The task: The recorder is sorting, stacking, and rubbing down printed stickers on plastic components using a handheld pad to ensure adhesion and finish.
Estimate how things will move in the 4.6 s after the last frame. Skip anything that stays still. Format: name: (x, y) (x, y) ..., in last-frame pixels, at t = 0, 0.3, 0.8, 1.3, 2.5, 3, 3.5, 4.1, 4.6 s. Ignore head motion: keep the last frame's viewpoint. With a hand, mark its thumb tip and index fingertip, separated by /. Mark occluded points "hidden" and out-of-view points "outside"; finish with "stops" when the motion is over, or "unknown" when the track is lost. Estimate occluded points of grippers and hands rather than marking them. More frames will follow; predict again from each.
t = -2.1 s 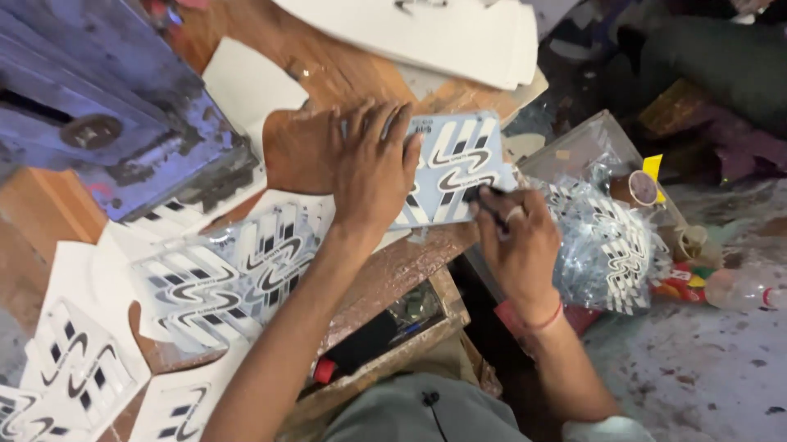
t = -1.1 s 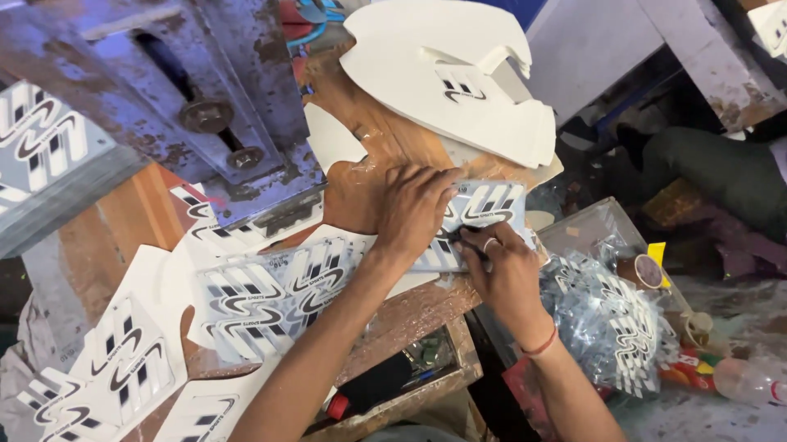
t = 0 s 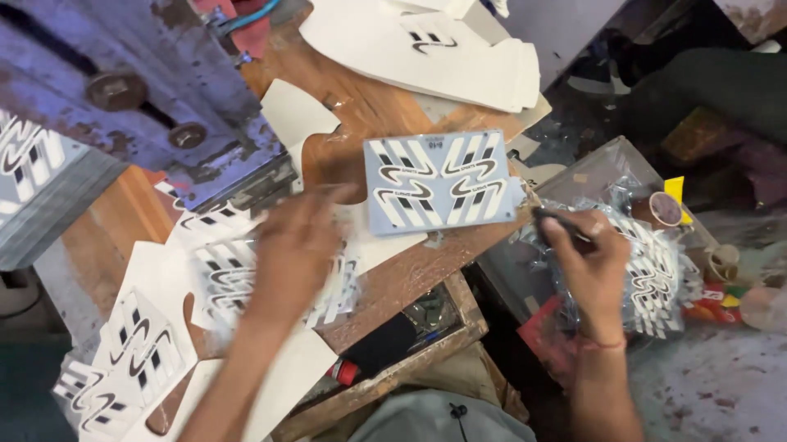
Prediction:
small black rubbing pad: (547, 222) (502, 189) (448, 170) (542, 156) (473, 256) (453, 125) (569, 220) (487, 212) (466, 214)
clear printed sticker sheet: (289, 268) (260, 273) (260, 273) (260, 273) hidden hidden hidden hidden hidden
clear printed sticker sheet: (438, 182) (438, 182) (438, 182) (415, 213) (253, 276) (253, 276) hidden hidden hidden
clear printed sticker sheet: hidden hidden hidden (424, 178) (424, 178) (424, 178) (300, 269) (252, 270) (252, 270)
left hand: (343, 226)/(341, 185) (431, 146)/(415, 120) (424, 156)/(423, 140) (370, 205)/(378, 191) (422, 153)/(422, 133) (422, 157)/(422, 137) (286, 240)/(296, 213) (424, 149)/(420, 129) (420, 157)/(424, 136)
right hand: (549, 221)/(551, 212) (494, 197)/(503, 186) (454, 177)/(457, 172) (532, 156)/(537, 146) (475, 248)/(471, 233) (454, 128)/(463, 127) (571, 220)/(568, 215) (488, 212)/(496, 206) (456, 217)/(458, 212)

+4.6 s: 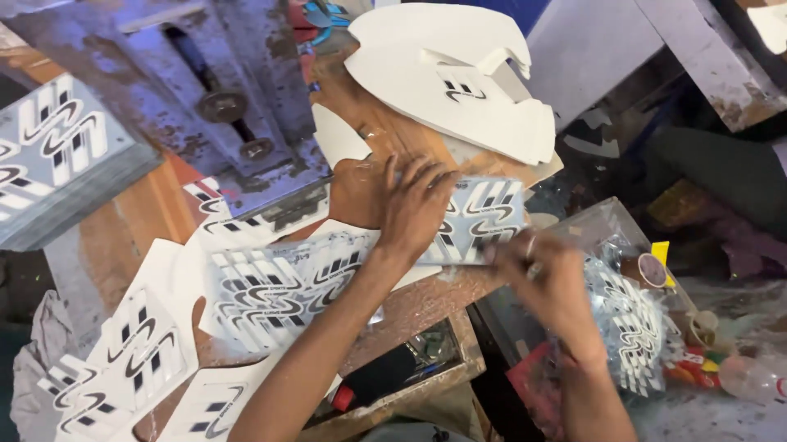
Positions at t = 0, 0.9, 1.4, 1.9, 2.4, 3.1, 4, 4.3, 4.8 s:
small black rubbing pad: (497, 252) (572, 245) (517, 227) (518, 215) (465, 222) (571, 261) (508, 239) (491, 248) (474, 181)
clear printed sticker sheet: (461, 221) (421, 253) (290, 285) (290, 285) (290, 285) (290, 285) hidden hidden hidden
clear printed sticker sheet: hidden (462, 211) (462, 211) (462, 211) (462, 211) (467, 212) (282, 275) stops
left hand: (452, 192)/(457, 174) (397, 234)/(397, 227) (462, 197)/(447, 158) (456, 189)/(454, 170) (452, 190)/(455, 165) (448, 176)/(458, 170) (456, 188)/(452, 164) (451, 186)/(445, 163) (441, 191)/(449, 166)
right hand: (487, 253)/(489, 248) (582, 247)/(579, 243) (515, 233)/(524, 223) (513, 226)/(524, 225) (468, 229)/(469, 218) (578, 261)/(576, 268) (502, 235)/(505, 229) (492, 254)/(494, 245) (470, 186)/(478, 182)

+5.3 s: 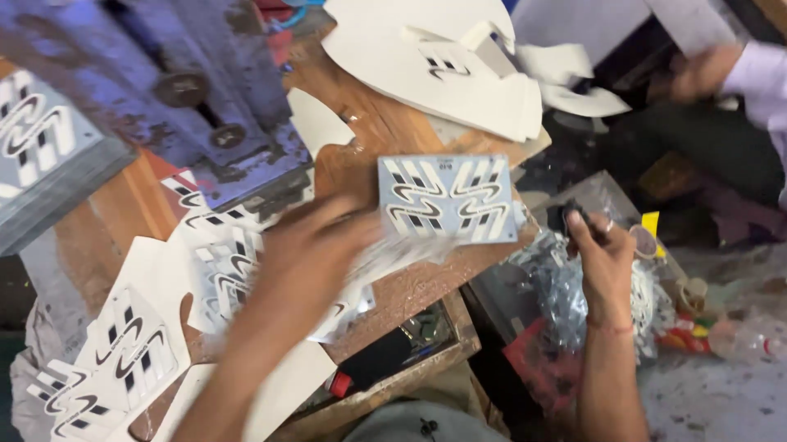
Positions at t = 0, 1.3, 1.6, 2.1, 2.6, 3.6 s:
small black rubbing pad: (569, 219) (506, 183) (458, 192) (575, 218) (561, 258) (506, 191)
clear printed sticker sheet: (381, 255) (268, 269) stops
clear printed sticker sheet: (445, 198) (445, 198) (445, 198) (447, 199) (469, 209) (451, 187)
left hand: (356, 239)/(374, 220) (436, 176)/(437, 154) (437, 179)/(437, 160) (439, 163)/(434, 159) (442, 175)/(449, 156) (428, 162)/(416, 136)
right hand: (570, 217)/(566, 223) (499, 185)/(507, 183) (460, 196)/(461, 186) (583, 211)/(578, 220) (579, 262)/(579, 279) (503, 193)/(510, 181)

